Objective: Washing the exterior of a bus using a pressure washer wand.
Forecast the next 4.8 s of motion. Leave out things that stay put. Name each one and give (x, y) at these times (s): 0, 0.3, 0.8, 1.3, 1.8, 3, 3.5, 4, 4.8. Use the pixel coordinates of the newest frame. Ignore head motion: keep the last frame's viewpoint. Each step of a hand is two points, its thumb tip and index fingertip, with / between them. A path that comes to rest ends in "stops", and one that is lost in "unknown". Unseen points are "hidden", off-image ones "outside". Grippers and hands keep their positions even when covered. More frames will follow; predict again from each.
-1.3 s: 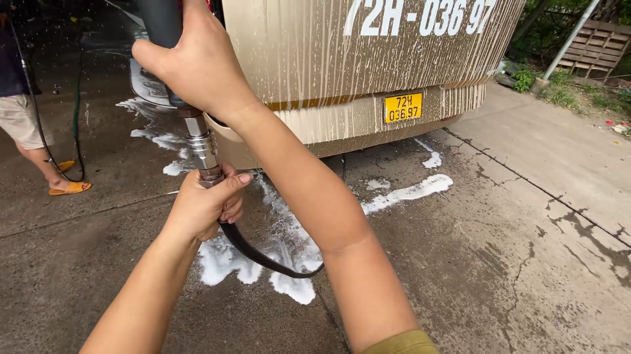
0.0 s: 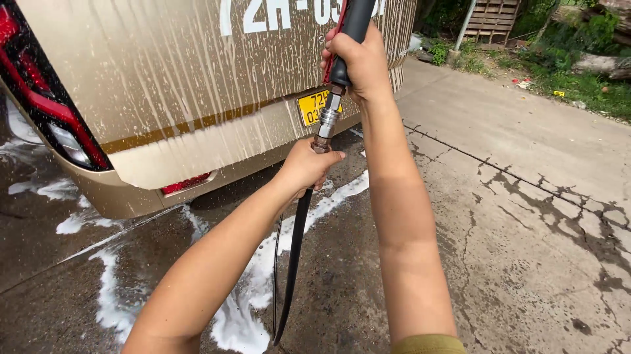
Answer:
black and red pressure washer wand: (353, 29) (438, 2) outside (306, 193) outside outside outside outside outside
black pressure hose: (295, 256) (352, 212) (347, 233) outside outside outside outside outside outside
left hand: (343, 156)/(327, 159) (408, 111)/(401, 109) (422, 107)/(416, 106) (289, 305)/(278, 298) outside outside outside outside outside
right hand: (333, 40)/(334, 29) (421, 13)/(417, 3) (460, 17)/outside (284, 221)/(284, 208) outside outside outside outside outside

